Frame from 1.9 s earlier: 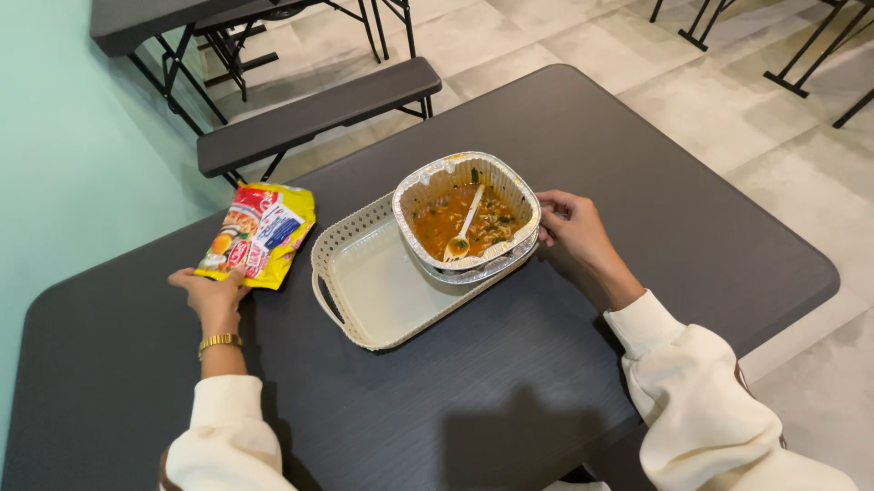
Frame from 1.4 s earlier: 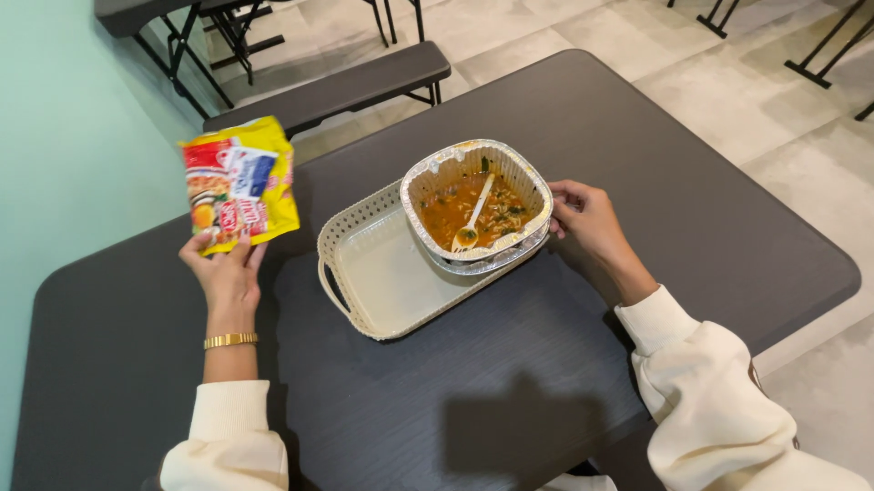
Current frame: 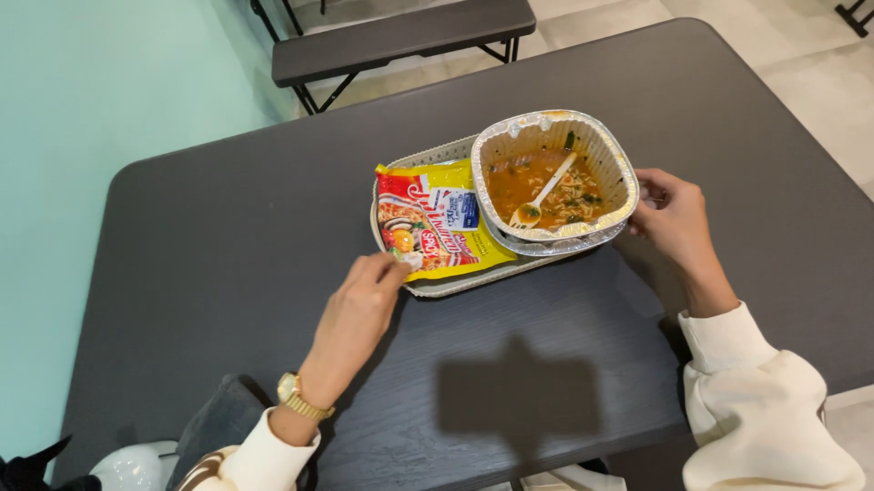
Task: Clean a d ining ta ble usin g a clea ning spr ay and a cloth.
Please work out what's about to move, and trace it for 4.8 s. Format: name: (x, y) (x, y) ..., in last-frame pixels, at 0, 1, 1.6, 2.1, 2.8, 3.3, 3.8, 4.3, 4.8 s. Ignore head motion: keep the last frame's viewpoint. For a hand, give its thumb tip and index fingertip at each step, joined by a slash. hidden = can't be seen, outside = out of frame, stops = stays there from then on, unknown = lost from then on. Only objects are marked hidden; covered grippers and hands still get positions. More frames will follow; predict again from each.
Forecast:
yellow and red ramen packet: (440, 220) (405, 256) (320, 333) outside hidden hidden outside outside hidden
beige perforated plastic tray: (494, 215) (465, 241) (409, 297) outside outside outside outside outside outside
foil bowl of soup with plastic fork: (554, 181) (527, 217) (474, 261) (222, 469) outside outside outside outside outside
left hand: (394, 288)/(410, 274) (403, 314)/(387, 299) (292, 350)/(286, 359) outside outside outside outside outside outside
right hand: (623, 198)/(625, 175) (595, 211)/(586, 221) (578, 233)/(575, 235) unknown

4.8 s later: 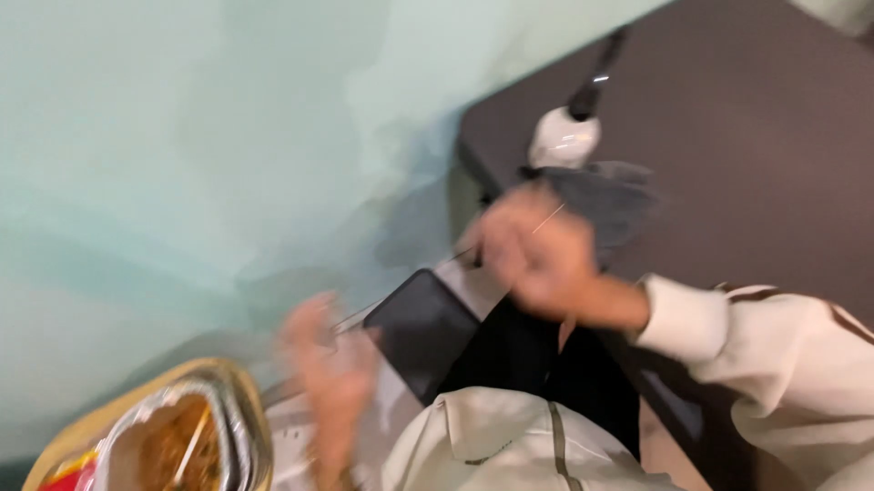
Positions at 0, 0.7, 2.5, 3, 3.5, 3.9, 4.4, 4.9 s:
white spray bottle with black trigger: (571, 125) (635, 105) outside outside outside outside outside outside
dark gray and yellow cleaning cloth: (598, 205) (601, 214) (428, 158) (467, 144) (488, 140) (503, 138) (519, 133) (514, 122)
left hand: (383, 343)/(362, 310) (588, 228)/(639, 228) (413, 130)/(431, 109) (455, 117)/(481, 93) (481, 98)/(511, 86) (507, 89)/(534, 85) (529, 85)/(561, 81) (519, 77)/(549, 66)
right hand: (500, 243)/(486, 237) (647, 56)/(648, 37) outside outside outside outside outside outside

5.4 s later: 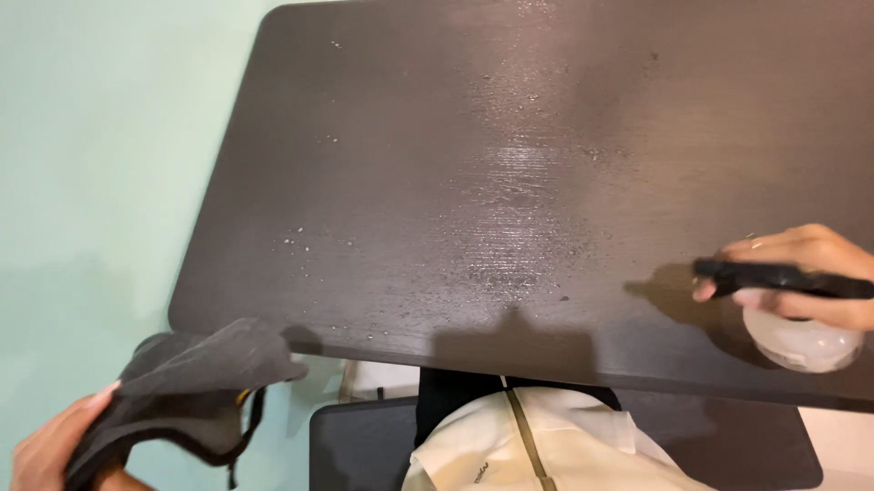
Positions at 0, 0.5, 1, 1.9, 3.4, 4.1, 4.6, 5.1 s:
white spray bottle with black trigger: (800, 319) (726, 287) (658, 258) (658, 258) hidden hidden hidden hidden
dark gray and yellow cleaning cloth: (188, 387) (204, 392) (336, 402) outside (402, 327) (394, 398) (321, 365) (387, 332)
left hand: (102, 455)/(113, 391) (118, 419)/(114, 365) (295, 358)/(312, 324) (289, 456)/(269, 440) (218, 431)/(241, 402) (196, 367)/(225, 341) (190, 372)/(222, 345) (225, 366)/(246, 344)

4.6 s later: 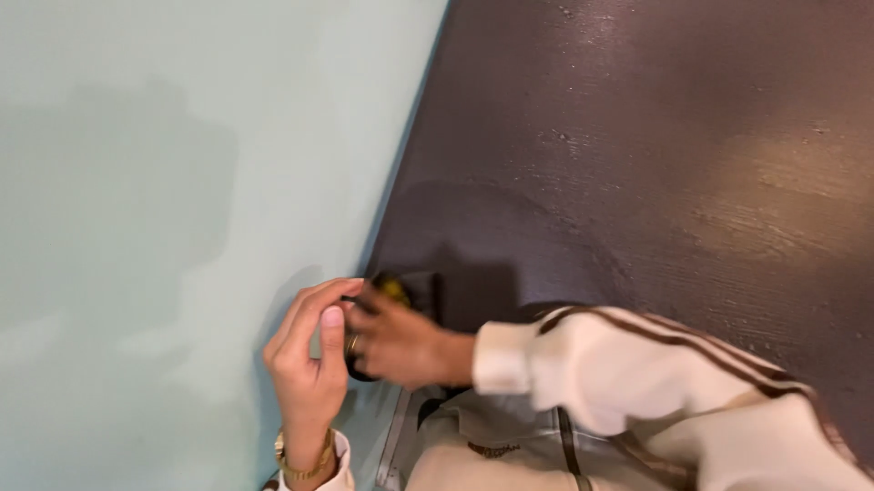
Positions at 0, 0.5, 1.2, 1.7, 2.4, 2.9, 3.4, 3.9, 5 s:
dark gray and yellow cleaning cloth: (392, 322) (470, 308) (519, 350) (566, 261) (416, 250) (474, 274) (430, 374) (630, 436) (599, 331)
left hand: (327, 306)/(354, 285) (348, 306)/(365, 289) (356, 283)/(373, 264) (374, 311)/(359, 273) (369, 312)/(356, 274) (339, 320)/(340, 279) (335, 318)/(347, 270) (385, 338)/(393, 290) (407, 317)/(400, 274)
right hand: (390, 372)/(357, 359) (474, 362)/(442, 350) (495, 400)/(515, 386) (533, 282)/(548, 272) (382, 284)/(383, 260) (453, 330)/(444, 307) (411, 424)/(400, 429) (616, 489)/(617, 468) (577, 359)/(564, 341)

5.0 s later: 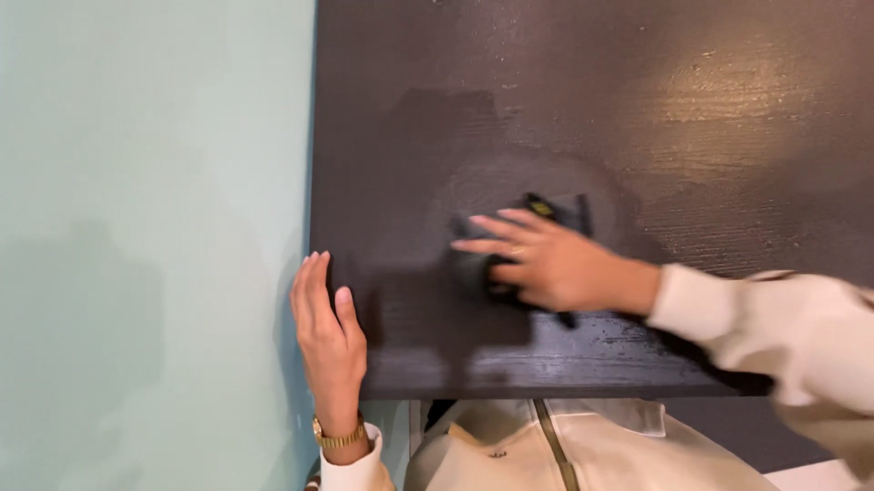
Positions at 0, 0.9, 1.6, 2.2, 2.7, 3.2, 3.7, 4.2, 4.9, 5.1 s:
dark gray and yellow cleaning cloth: (522, 254) (426, 133) (372, 184) (451, 274) (478, 108) (529, 54) (518, 44) (446, 44) outside outside
left hand: (342, 288)/(327, 253) (344, 289)/(326, 257) (337, 282)/(313, 251) (323, 265)/(318, 237) (403, 202)/(407, 179) (399, 186)/(395, 162) (402, 181)/(389, 156) (407, 178)/(390, 148) (418, 168)/(399, 144) (408, 167)/(391, 143)
right hand: (511, 284)/(496, 272) (416, 165)/(399, 150) (370, 213)/(351, 209) (457, 315)/(457, 308) (458, 145)/(442, 127) (496, 79)/(482, 58) (472, 72)/(476, 49) (412, 55)/(417, 29) outside outside

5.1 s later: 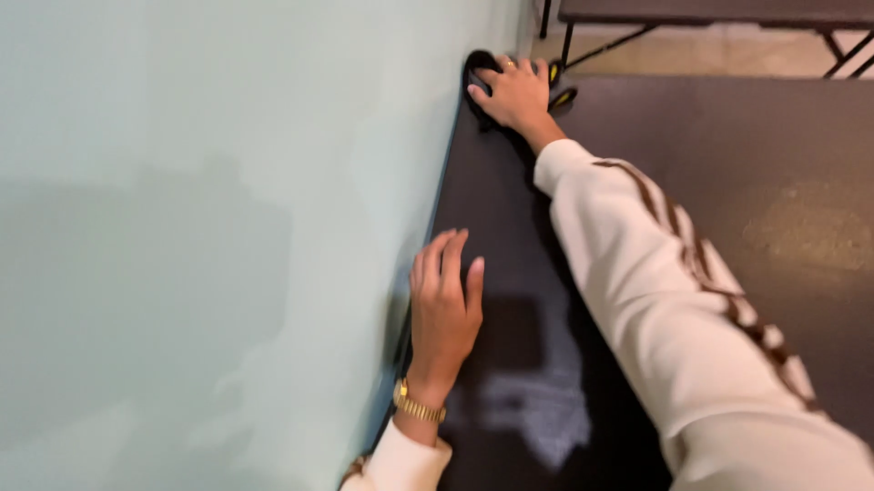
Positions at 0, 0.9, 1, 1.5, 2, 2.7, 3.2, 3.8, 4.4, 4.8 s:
dark gray and yellow cleaning cloth: (511, 90) (467, 322) (437, 383) (554, 416) (598, 418) (622, 435) (631, 433) (745, 432) (674, 296) (510, 339)
left hand: (476, 264)/(465, 238) (400, 355)/(416, 319) (397, 371)/(416, 332) (458, 387)/(469, 349) (526, 370)/(529, 337) (539, 364)/(543, 331) (534, 358)/(534, 321) (510, 359)/(519, 329) (476, 380)/(492, 354) (475, 395)/(492, 369)
right hand: (467, 94)/(477, 82) (451, 376)/(434, 350) (421, 443)/(400, 418) (550, 480)/(506, 462) (580, 471)/(535, 461) (611, 490)/(568, 469) outside/(609, 476) (712, 475)/(723, 458) (643, 315)/(635, 293) (493, 371)/(462, 348)

